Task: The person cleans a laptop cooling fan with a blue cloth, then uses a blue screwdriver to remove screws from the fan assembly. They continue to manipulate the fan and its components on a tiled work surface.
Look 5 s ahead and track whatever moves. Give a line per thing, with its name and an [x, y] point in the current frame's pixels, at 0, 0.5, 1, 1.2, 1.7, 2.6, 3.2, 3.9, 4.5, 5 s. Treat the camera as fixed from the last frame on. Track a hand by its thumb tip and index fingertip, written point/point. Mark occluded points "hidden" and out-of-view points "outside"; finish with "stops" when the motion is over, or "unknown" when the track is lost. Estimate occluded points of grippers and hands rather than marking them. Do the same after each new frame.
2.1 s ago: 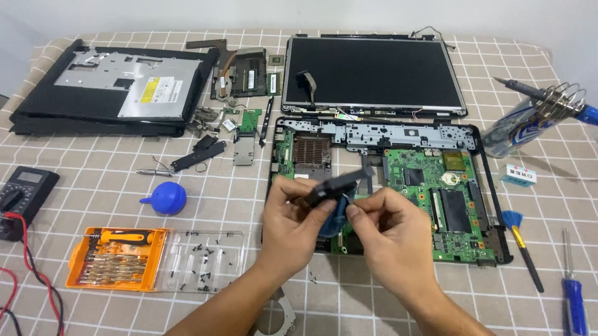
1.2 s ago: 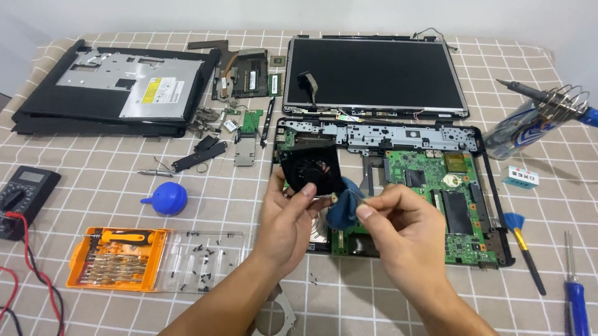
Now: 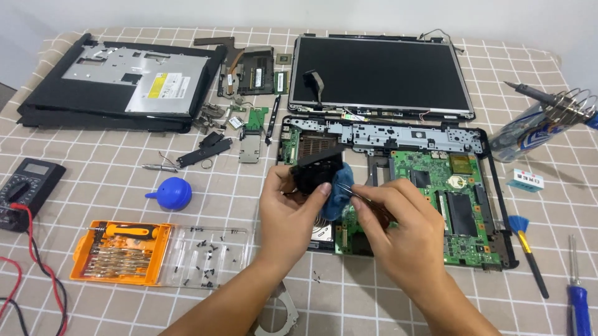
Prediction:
black laptop cooling fan: [318, 170] [330, 175] [335, 186] [332, 188] [343, 214] [353, 218] [360, 219] [335, 172] [378, 290] [374, 322]
blue cleaning cloth: [338, 192] [343, 199] [349, 195] [350, 197] [361, 211] [384, 239] [414, 207] [457, 196] [526, 313] [530, 312]
metal tweezers: [360, 197] [367, 199] hidden hidden hidden [394, 202] hidden hidden hidden hidden
left hand: [325, 187]/[306, 177] [333, 195]/[314, 185] [338, 199]/[319, 200] [338, 200]/[320, 197] [333, 216]/[314, 216] [334, 212]/[329, 220] [335, 212]/[333, 220] [347, 193]/[308, 161] [377, 280]/[390, 257] [387, 321]/[388, 303]
right hand: [357, 199]/[354, 189] [358, 200]/[359, 195] [353, 206]/[351, 207] [355, 206]/[354, 207] [364, 218]/[365, 222] [375, 209]/[385, 200] [429, 166]/[426, 169] [508, 148]/[482, 164] [559, 271]/[524, 267] [556, 318]/[554, 298]

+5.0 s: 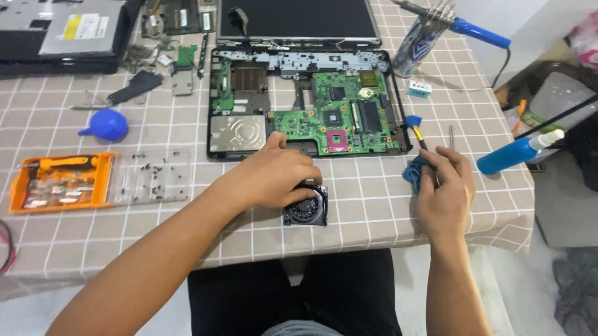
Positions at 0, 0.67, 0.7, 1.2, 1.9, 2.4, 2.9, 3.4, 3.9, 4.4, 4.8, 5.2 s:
blue cleaning cloth: [416, 174] [414, 168] [415, 169] [425, 160] stops
silver fan cover plate: [226, 213] [226, 213] [226, 213] [227, 207] [289, 201] [308, 194] stops
left hand: [312, 195]/[313, 184] [236, 236]/[207, 184] [236, 236]/[208, 184] [221, 215]/[213, 193] [270, 220]/[273, 208] [295, 224]/[289, 172] [306, 217]/[275, 162] [301, 211]/[276, 164] [299, 210]/[282, 173] [297, 209]/[287, 185] [299, 208]/[288, 185] [299, 215]/[289, 187]

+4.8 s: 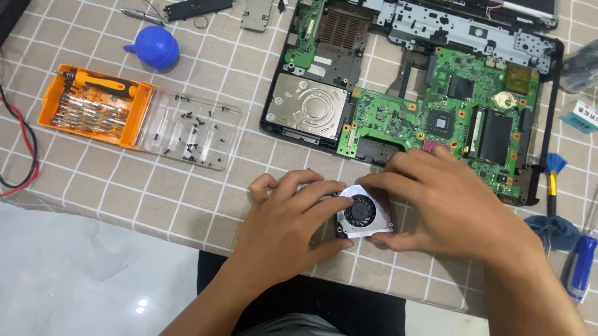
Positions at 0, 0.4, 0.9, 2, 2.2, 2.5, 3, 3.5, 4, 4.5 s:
blue-handled screwdriver: [584, 254] [584, 254] [584, 254] outside outside outside [498, 105] [484, 104] [474, 117] [472, 118]
left hand: [351, 240]/[347, 204] [347, 244]/[347, 205] [352, 244]/[352, 208] [351, 246]/[354, 206] [351, 252]/[357, 208] [357, 248]/[355, 210] [280, 178]/[287, 163] [309, 180]/[305, 175] [319, 143]/[309, 157] [321, 140]/[308, 142]
right hand: [371, 244]/[363, 183] [374, 249]/[367, 177] [382, 250]/[376, 181] [587, 269]/outside outside outside [519, 105]/outside [517, 82]/[546, 50] [513, 93]/[534, 58] [506, 97]/[529, 60]

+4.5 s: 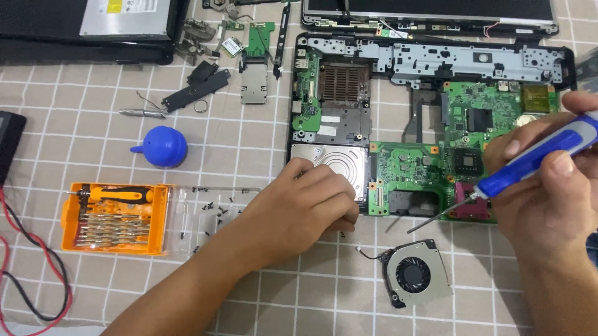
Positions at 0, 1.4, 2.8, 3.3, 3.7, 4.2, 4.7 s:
blue-handled screwdriver: [514, 173] [567, 182] outside outside outside outside outside
left hand: [354, 214]/[342, 220] [383, 244]/[391, 241] [444, 243]/[465, 208] [437, 238]/[464, 209] stops
right hand: [551, 154]/[561, 104] [587, 156]/outside outside outside outside outside outside

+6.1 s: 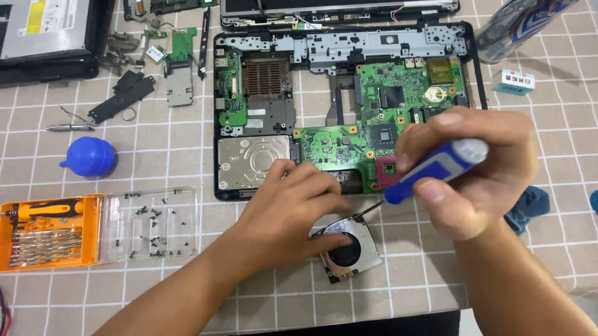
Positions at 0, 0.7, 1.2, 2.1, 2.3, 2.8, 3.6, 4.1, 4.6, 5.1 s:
blue-handled screwdriver: [418, 179] [404, 186] [400, 188] [404, 186] [413, 181] [448, 150] [456, 134] [447, 139] [443, 151] [494, 150]
left hand: [348, 243]/[346, 211] [349, 243]/[342, 215] [347, 240]/[338, 218] [359, 280]/[335, 219] [362, 287]/[337, 217] [349, 233]/[345, 188] [337, 210]/[332, 203] [335, 204]/[331, 206] [336, 201]/[330, 200] [358, 281]/[353, 218]
right hand: [423, 180]/[447, 131] [402, 187]/[416, 139] [398, 191]/[414, 143] [404, 189]/[420, 141] [415, 182]/[435, 132] [479, 130]/[508, 78] [496, 109]/[521, 63] [488, 115]/[517, 70] [471, 138]/[517, 88] [527, 139]/[595, 65]

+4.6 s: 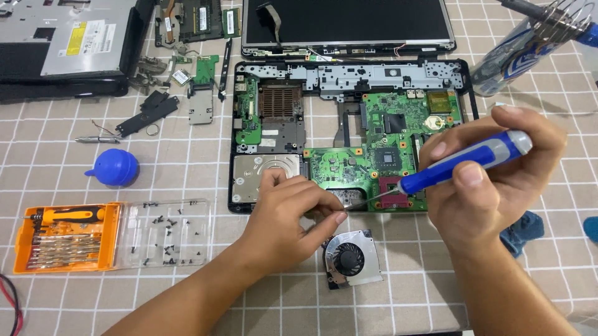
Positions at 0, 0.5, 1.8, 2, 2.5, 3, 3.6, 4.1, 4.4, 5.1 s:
blue-handled screwdriver: [441, 172] [486, 172] [486, 266] [485, 268] [482, 271] [475, 268] [470, 259] [467, 255] [464, 256] [466, 242]
left hand: [344, 215]/[338, 214] [363, 292]/[359, 232] [360, 288]/[363, 241] [360, 289]/[363, 241] [359, 289]/[365, 240] [360, 290]/[365, 241] stops
right hand: [466, 161]/[503, 120] [514, 163]/[567, 104] [528, 284]/[562, 259] [527, 283]/[569, 262] [521, 292]/[584, 277] [498, 281]/[587, 288] [490, 263]/[572, 245] [484, 259]/[573, 240] [485, 260]/[574, 239] [469, 247]/[557, 221]

